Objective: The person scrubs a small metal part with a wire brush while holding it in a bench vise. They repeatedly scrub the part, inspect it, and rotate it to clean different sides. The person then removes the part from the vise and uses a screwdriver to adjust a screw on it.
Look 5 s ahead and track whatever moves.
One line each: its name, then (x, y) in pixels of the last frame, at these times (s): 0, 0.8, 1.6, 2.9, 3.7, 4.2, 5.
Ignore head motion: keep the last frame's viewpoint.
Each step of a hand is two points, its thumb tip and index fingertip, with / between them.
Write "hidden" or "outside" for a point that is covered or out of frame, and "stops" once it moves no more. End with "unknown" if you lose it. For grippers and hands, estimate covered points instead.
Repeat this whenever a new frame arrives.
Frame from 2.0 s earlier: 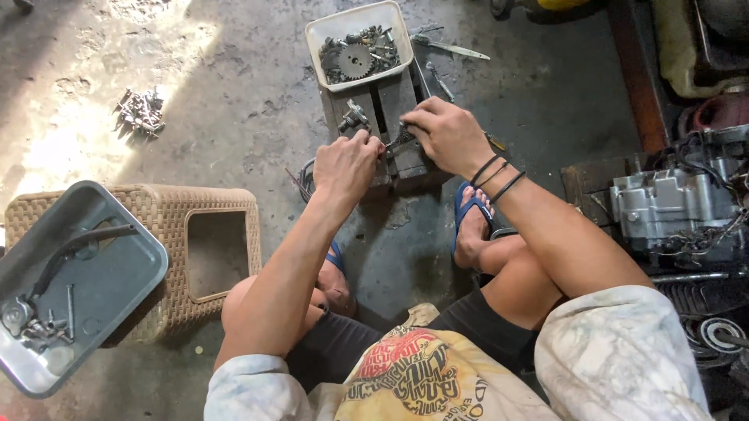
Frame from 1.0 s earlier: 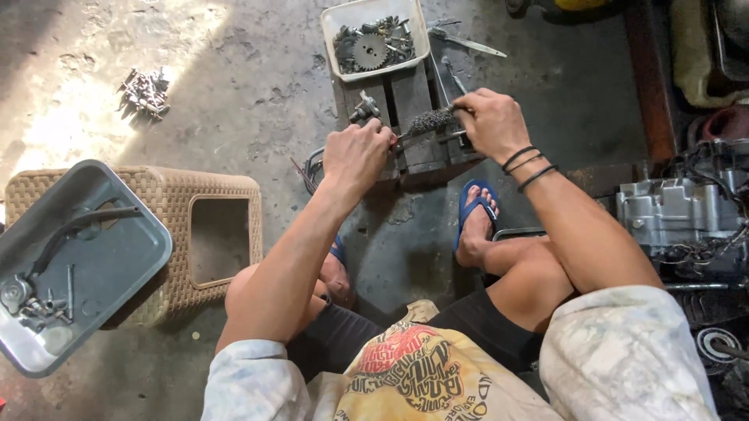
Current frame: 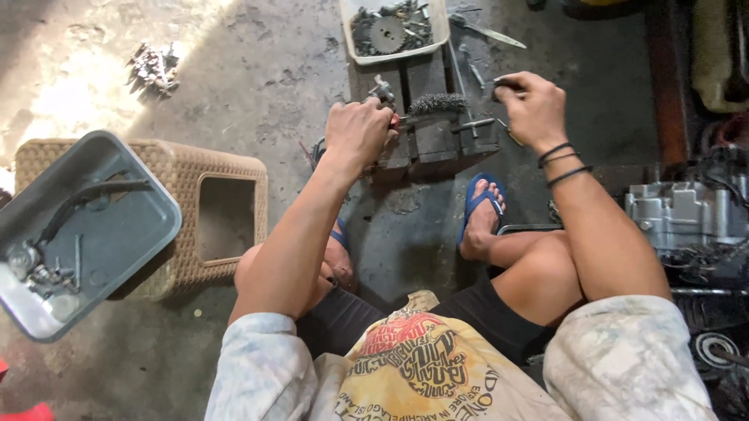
small metal rocker arm: (502, 88) (460, 105) (451, 116) (426, 177) (518, 76) (523, 84) (497, 100)
red-handled wire brush: (405, 117) (411, 123) (415, 122) (381, 143) (392, 134) (390, 133) (395, 129)
left hand: (396, 133)/(382, 126) (415, 121)/(407, 122) (385, 107)/(388, 115) (440, 193)/(416, 190) (392, 117)/(383, 116) (380, 110)/(366, 108) (376, 133)/(376, 133)
right hand: (499, 88)/(498, 84) (461, 109)/(456, 102) (450, 115)/(445, 113) (429, 177)/(421, 171) (517, 81)/(513, 76) (524, 87)/(523, 89) (508, 90)/(502, 92)

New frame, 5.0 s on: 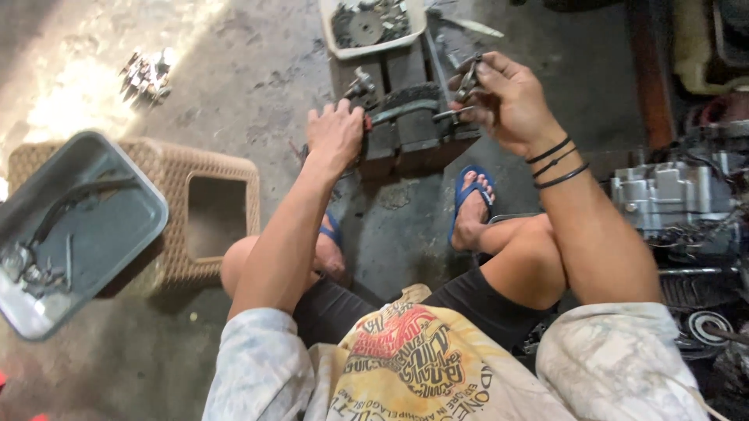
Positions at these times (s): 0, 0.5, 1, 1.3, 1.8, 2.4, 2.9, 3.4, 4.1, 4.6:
small metal rocker arm: (468, 80) (484, 76) (480, 64) (446, 62) (416, 91) (406, 98) (424, 84) (408, 94) (430, 80) (414, 89)
red-handled wire brush: (377, 118) (387, 116) (393, 116) (396, 113) (396, 115) (393, 112) stops
left hand: (359, 123)/(359, 124) (369, 135)/(361, 120) (381, 131)/(374, 127) (391, 126)/(380, 122) (390, 125)/(381, 120) stops
right hand: (477, 70)/(473, 72) (499, 70)/(481, 67) (495, 59)/(473, 49) (444, 68)/(438, 55) (425, 90)/(421, 84) (414, 96)/(409, 90) (427, 86)/(422, 79) (414, 95)/(409, 89) (433, 81)/(431, 74) (419, 89)/(416, 83)

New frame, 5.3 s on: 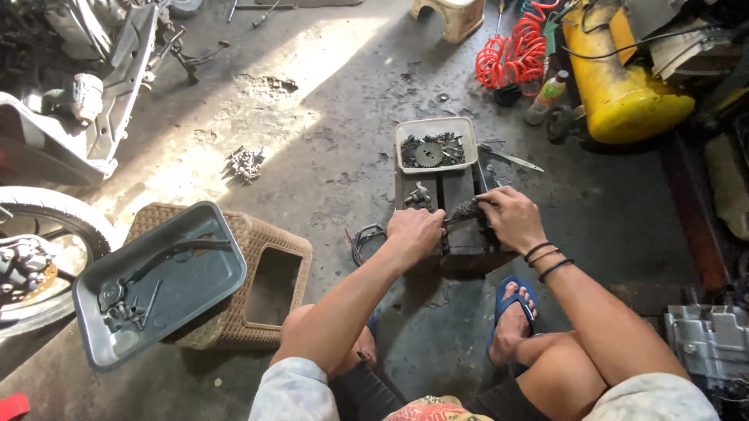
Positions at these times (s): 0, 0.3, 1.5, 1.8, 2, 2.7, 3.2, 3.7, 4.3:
small metal rocker arm: (476, 202) (480, 203) (473, 204) (480, 202) (460, 210) (477, 203) (464, 210) (463, 209) (506, 187)
right hand: (477, 204)/(476, 199) (484, 204)/(483, 199) (476, 205)/(475, 199) (485, 202)/(481, 197) (465, 211)/(463, 205) (480, 203)/(479, 197) (468, 209)/(465, 205) (467, 209)/(465, 202) (505, 189)/(507, 185)

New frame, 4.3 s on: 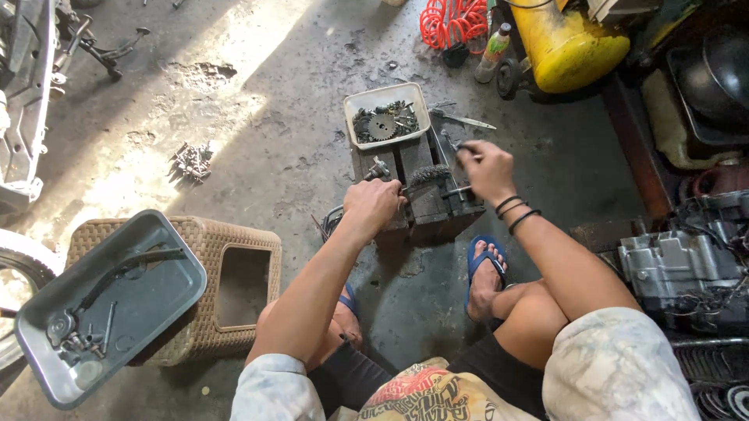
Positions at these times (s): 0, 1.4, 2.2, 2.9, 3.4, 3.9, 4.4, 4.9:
small metal rocker arm: (461, 147) (461, 154) (457, 158) (449, 160) (449, 164) (416, 183) (421, 199) (420, 205)
red-handled wire brush: (405, 189) (407, 191) (406, 191) (404, 194) (398, 193) (389, 197) stops
long T-handle screwdriver: (446, 161) (446, 161) (446, 161) (446, 161) (446, 161) (446, 161) (436, 148) (453, 149)
left hand: (399, 198)/(394, 199) (401, 199)/(394, 198) (402, 199)/(395, 197) (400, 201)/(391, 198) (397, 196)/(390, 184) (415, 193)/(412, 172) (413, 202)/(427, 179) (410, 208)/(429, 184)
right hand: (461, 149)/(462, 146) (470, 155)/(463, 141) (469, 154)/(456, 148) (453, 167)/(450, 152) (457, 162)/(452, 152) (433, 161)/(429, 153) (451, 163)/(450, 157) (457, 155)/(457, 141)

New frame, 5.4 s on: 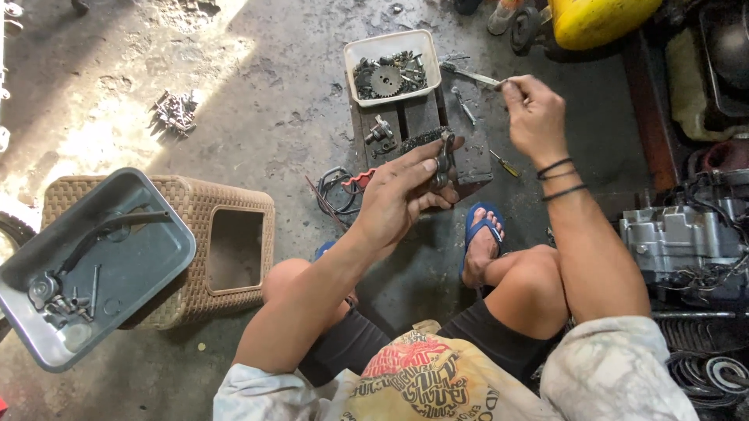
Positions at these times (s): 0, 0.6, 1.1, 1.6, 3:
small metal rocker arm: (444, 161) (434, 192) (424, 197) (422, 191) (419, 201)
long T-handle screwdriver: (491, 83) (600, 167) (534, 247) (498, 266) (500, 269)
left hand: (433, 164)/(455, 142) (427, 207)/(436, 181) (418, 210)/(432, 185) (415, 197)/(427, 164) (408, 184)/(433, 185)
right hand: (505, 85)/(503, 93) (582, 138)/(615, 126) (534, 242)/(504, 227) (459, 223)/(466, 219) (440, 218)/(445, 222)

